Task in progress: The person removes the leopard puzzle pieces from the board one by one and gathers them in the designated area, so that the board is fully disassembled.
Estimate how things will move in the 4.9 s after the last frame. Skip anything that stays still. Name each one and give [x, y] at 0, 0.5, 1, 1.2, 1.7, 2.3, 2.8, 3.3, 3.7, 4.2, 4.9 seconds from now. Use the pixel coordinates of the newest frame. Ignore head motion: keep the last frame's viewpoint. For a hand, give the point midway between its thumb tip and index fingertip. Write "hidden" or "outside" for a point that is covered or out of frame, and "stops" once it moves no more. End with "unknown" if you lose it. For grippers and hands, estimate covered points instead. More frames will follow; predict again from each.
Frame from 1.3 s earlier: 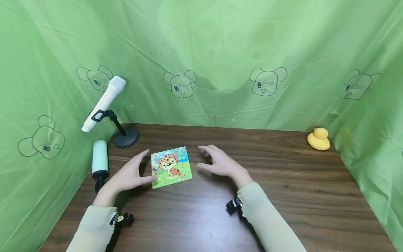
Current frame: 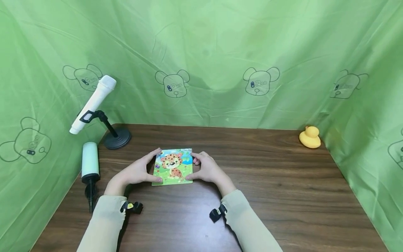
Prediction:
blue-green corner puzzle piece: [185, 155] [185, 155] [185, 155] [185, 155] [185, 155] [185, 155] [185, 155] [187, 153] [189, 152] [190, 152] [198, 151]
right hand: [187, 166] [186, 164] [184, 160] [185, 161] [185, 161] [185, 161] [185, 161] [186, 158] [186, 157] [188, 156] [195, 154]

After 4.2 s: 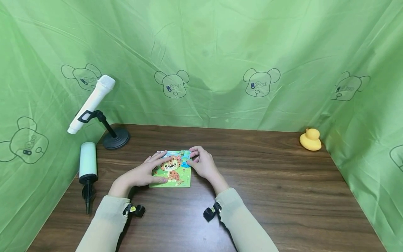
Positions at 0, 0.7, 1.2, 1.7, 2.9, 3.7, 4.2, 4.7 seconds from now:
blue-green corner puzzle piece: [186, 156] [191, 155] [241, 146] [281, 149] [292, 153] stops
right hand: [187, 157] [194, 155] [244, 147] [286, 150] [297, 155] [295, 155] [292, 155] [292, 152]

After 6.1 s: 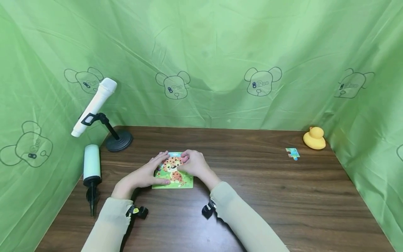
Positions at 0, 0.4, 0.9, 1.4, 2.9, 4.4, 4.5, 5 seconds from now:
orange leopard-head puzzle piece: [176, 158] [176, 158] [176, 158] [176, 158] [175, 158] [255, 144] [260, 143] [271, 152]
right hand: [177, 164] [177, 165] [177, 164] [179, 162] [176, 159] [258, 146] [263, 146] [275, 153]

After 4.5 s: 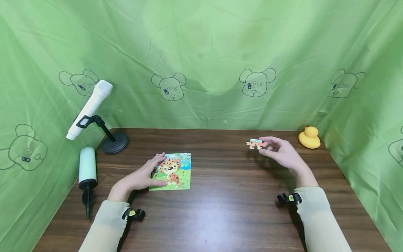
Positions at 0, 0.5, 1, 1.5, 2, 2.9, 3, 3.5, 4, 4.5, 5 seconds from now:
orange leopard-head puzzle piece: [256, 143] [267, 152] stops
right hand: [259, 146] [271, 153] [273, 153] [273, 152] [266, 144] [184, 157] [176, 160] [168, 162] [167, 163] [165, 164] [164, 161]

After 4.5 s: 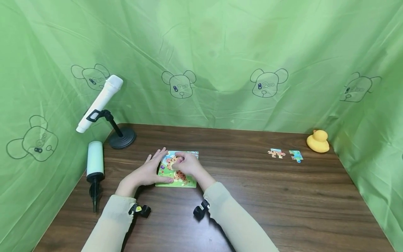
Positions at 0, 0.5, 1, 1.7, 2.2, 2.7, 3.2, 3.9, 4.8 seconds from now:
blue-orange corner puzzle piece: [169, 157] [169, 157] [171, 156] [173, 156] [193, 158] [201, 157] [236, 146] [257, 148] [256, 150]
right hand: [172, 162] [171, 158] [171, 156] [177, 158] [194, 158] [203, 157] [237, 147] [260, 148] [260, 150]

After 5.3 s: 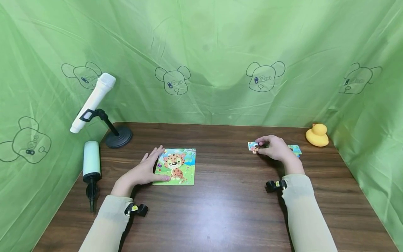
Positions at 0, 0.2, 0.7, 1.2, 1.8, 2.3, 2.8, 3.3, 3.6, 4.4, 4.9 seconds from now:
right hand: [257, 147] [257, 144] [216, 151] [185, 165] [187, 167] [187, 167] [187, 167] [186, 167] [186, 167] [188, 168] [192, 166]

